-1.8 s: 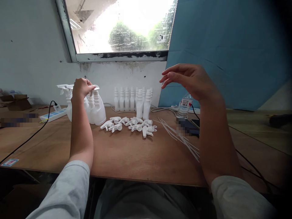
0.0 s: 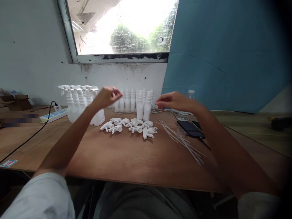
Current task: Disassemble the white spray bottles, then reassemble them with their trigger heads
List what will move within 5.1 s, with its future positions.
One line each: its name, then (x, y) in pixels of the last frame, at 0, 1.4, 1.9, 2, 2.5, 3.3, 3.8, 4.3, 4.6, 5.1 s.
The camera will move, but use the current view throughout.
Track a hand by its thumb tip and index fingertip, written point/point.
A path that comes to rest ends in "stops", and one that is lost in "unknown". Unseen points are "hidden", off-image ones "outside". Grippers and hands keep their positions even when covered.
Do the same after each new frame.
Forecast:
white trigger head: (117, 128) (140, 135) (136, 124) (139, 122) (153, 120) (141, 121) stops
left hand: (120, 96)/(118, 97) (142, 141)/(141, 131) (142, 143)/(138, 136) (142, 143)/(139, 139) (147, 141)/(151, 138) (144, 143)/(142, 138) (144, 139)/(142, 135) (143, 140)/(142, 137) (142, 139)/(142, 135) (141, 138)/(143, 134)
right hand: (157, 105)/(157, 107) (147, 131)/(146, 130) (143, 137)/(139, 133) (143, 136)/(140, 132) (151, 137)/(149, 135) (146, 136)/(144, 136) (149, 135)/(146, 133) (168, 123)/(165, 123) (167, 128)/(172, 133) (170, 131)/(172, 134)

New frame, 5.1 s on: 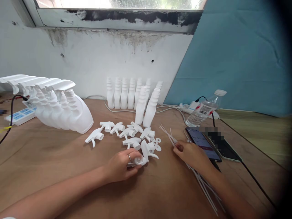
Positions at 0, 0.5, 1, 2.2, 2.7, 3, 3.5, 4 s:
thin white dip tube: hidden (172, 136) (165, 147) (154, 128) (153, 128) (154, 132) (156, 135) (143, 142)
right hand: (176, 147)/(178, 151) (169, 151)/(167, 152) (158, 158)/(155, 159) (145, 153)/(146, 154) (145, 154)/(146, 156) (146, 156)/(146, 160) (146, 158)/(145, 162) (140, 156)/(146, 161)

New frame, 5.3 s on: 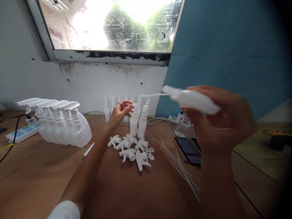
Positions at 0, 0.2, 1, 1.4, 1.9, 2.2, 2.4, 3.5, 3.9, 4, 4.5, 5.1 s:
white trigger head: (192, 100) (236, 88) (230, 88) (188, 99) (154, 115) (146, 121) (140, 129) (129, 139) (128, 140) (128, 140) (128, 139) (127, 146)
white plastic bottle body: (134, 122) (134, 122) (125, 111) (132, 115) (137, 145) (137, 157) (134, 163) (118, 171) (117, 170) (117, 171) (120, 164) (117, 182)
thin white dip tube: (153, 96) (171, 96) (169, 97) (158, 107) hidden hidden hidden hidden hidden hidden hidden hidden
left hand: (133, 107)/(132, 105) (137, 121)/(128, 112) (119, 120)/(120, 113) (123, 125)/(128, 116) (128, 152)/(131, 142) unknown
right hand: (183, 110)/(198, 97) (213, 102)/(230, 97) (211, 102)/(224, 100) (182, 109)/(187, 103) (156, 121)/(155, 121) (148, 130)/(147, 129) (143, 136)/(145, 135) (128, 153)/(122, 153) (125, 153)/(121, 147) (124, 153)/(122, 147) (127, 152)/(122, 142) (124, 158)/(121, 157)

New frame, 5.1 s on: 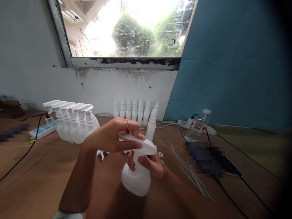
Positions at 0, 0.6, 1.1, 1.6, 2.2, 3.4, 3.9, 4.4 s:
white trigger head: (141, 147) (144, 143) (155, 137) (88, 98) (89, 108) (83, 108) stops
white plastic bottle body: (136, 178) (140, 176) (142, 180) (99, 127) (98, 130) (92, 130) stops
small white ring washer: hidden hidden hidden hidden (161, 161) (161, 161) (161, 161) (161, 155)
left hand: (140, 147)/(140, 141) (130, 125)/(137, 125) (131, 186)/(134, 169) (100, 133)/(91, 126) (99, 136)/(91, 133) (94, 135)/(87, 134) (92, 135)/(84, 133) (91, 135)/(82, 130)
right hand: (139, 158)/(134, 157) (132, 166)/(135, 164) (145, 164)/(135, 149) (168, 141)/(166, 130) (164, 160)/(162, 156) (162, 163)/(159, 159) (162, 164)/(159, 160) (166, 161)/(162, 158)

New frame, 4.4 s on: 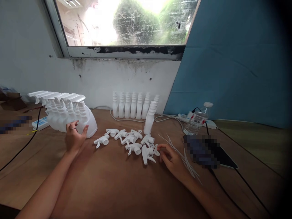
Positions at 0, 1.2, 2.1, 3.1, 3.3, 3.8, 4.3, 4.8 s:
white trigger head: (101, 141) (143, 167) (145, 168) (145, 167) (143, 167) stops
thin white dip tube: hidden hidden hidden hidden hidden hidden (186, 167) (176, 136)
small white ring washer: (157, 147) (151, 157) (145, 165) hidden hidden hidden hidden hidden
left hand: (88, 127)/(79, 122) (141, 173)/(147, 164) (143, 174)/(147, 164) (143, 172)/(145, 168) (142, 170)/(141, 169) (140, 170)/(146, 164) (141, 169)/(145, 167) (142, 172)/(146, 159)
right hand: (161, 152)/(158, 149) (154, 160)/(152, 155) (150, 171)/(148, 166) (147, 169)/(144, 163) (146, 169)/(140, 161) (177, 152)/(189, 163) (188, 174)/(195, 177) (169, 144)/(168, 148)

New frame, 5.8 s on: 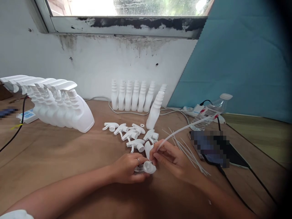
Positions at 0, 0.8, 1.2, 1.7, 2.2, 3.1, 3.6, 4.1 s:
white trigger head: (147, 167) (147, 168) (146, 169) (150, 158) hidden outside (265, 97) (190, 131)
white plastic bottle body: (154, 112) (154, 112) (154, 112) (154, 112) (154, 112) (151, 95) (182, 125) (168, 167)
thin white dip tube: (178, 131) (155, 151) (153, 170) (128, 105) (247, 54) hidden hidden hidden
left hand: (147, 177)/(151, 165) (146, 176)/(147, 168) (146, 176)/(147, 169) (154, 157)/(151, 156) (162, 108)/(151, 99) (140, 103)/(146, 92) (159, 134)/(172, 120) (151, 170)/(158, 154)
right hand: (157, 154)/(156, 156) (150, 162)/(154, 168) (152, 166)/(157, 171) (155, 169)/(150, 144) unknown

